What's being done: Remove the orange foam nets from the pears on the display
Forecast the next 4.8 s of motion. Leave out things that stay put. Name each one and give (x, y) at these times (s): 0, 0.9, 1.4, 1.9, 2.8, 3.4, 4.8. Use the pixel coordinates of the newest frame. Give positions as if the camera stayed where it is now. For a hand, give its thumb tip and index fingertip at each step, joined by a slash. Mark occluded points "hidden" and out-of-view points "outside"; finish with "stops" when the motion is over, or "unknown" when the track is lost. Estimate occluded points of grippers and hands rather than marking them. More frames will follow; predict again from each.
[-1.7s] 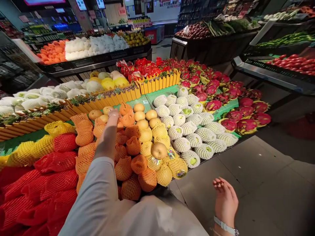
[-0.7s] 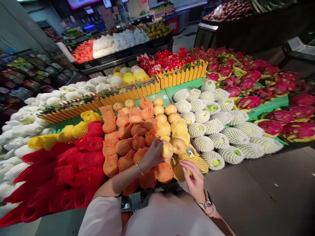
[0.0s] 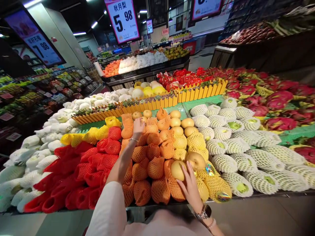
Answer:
large yellow pear: (178, 170) (180, 175) stops
round yellow pear: (143, 120) (142, 113) (149, 180) (150, 184) stops
brownish blemished pear: (137, 115) (137, 115) (137, 115) (137, 115) (137, 115) (128, 140) hidden
left hand: (146, 122)/(145, 121) (146, 117)/(140, 110) (148, 190)/(153, 175) (152, 190)/(158, 176) (141, 118)/(138, 110) (129, 148)/(129, 132) (152, 114)/(147, 109)
right hand: (179, 179)/(181, 166) (180, 187)/(187, 173) (180, 187)/(187, 173) (180, 186)/(186, 174) (225, 207)/(238, 202) (222, 184)/(233, 178) (242, 199)/(249, 194)

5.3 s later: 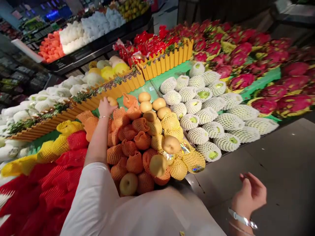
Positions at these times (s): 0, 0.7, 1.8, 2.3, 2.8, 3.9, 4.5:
small yellow pear: (112, 102) (144, 155) (143, 153) stops
orange foam net: hidden hidden outside outside outside (163, 214) (165, 212)
left hand: (118, 105)/(107, 99) (146, 168)/(145, 149) outside unknown
right hand: (245, 178)/(249, 174) (215, 170)/(215, 163) outside/(195, 228) (192, 215)/(187, 211) (189, 223)/(185, 221) (168, 221)/(164, 220) (173, 211)/(169, 209)

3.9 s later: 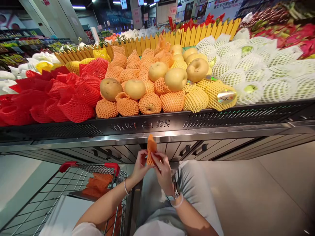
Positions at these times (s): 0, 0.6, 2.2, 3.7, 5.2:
orange foam net: (152, 151) (155, 153) (157, 159) (161, 160) (126, 144)
left hand: (153, 165)/(148, 154) (149, 157)/(149, 157) (150, 152)/(151, 151) (152, 164)/(154, 156) (116, 145)/(125, 139)
right hand: (154, 163)/(151, 154) (166, 158)/(161, 153) unknown

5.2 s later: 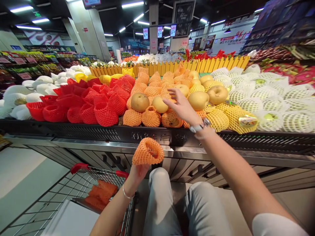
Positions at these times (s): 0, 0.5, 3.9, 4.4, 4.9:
round yellow pear: (160, 104) (160, 102) (171, 173) (166, 167) (174, 168)
orange foam net: (148, 152) (144, 148) (171, 170) (167, 166) (175, 167)
left hand: (140, 152)/(146, 147) (134, 148)/(143, 142) (168, 166)/(171, 166) (164, 165)/(161, 160) (168, 163)/(168, 161)
right hand: (163, 103)/(166, 94) (155, 108)/(159, 95) (186, 165)/(183, 162) (181, 167)/(175, 165) (199, 169)/(190, 156)

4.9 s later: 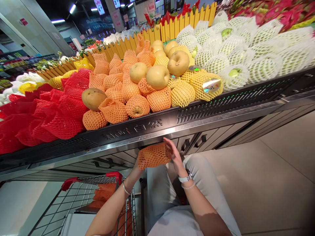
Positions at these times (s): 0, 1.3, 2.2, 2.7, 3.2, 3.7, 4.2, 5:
round yellow pear: (156, 155) (151, 155) (152, 155) (144, 152) (148, 154) (151, 157) (147, 156) (154, 159)
orange foam net: (154, 155) (149, 154) (151, 154) (143, 151) (148, 153) (151, 156) (146, 155) (153, 157)
left hand: (149, 153)/(150, 150) (153, 158)/(149, 152) (153, 160)/(145, 148) (145, 153)/(140, 149) (145, 157)/(141, 147) (152, 162)/(147, 152) (149, 163)/(137, 149) (155, 168)/(151, 153)
right hand: (172, 153)/(166, 141) (161, 152)/(156, 148) (159, 152)/(156, 149) (150, 154)/(152, 145) (158, 149)/(154, 145) (159, 154)/(157, 151) (158, 148)/(150, 149) (166, 153)/(158, 149)

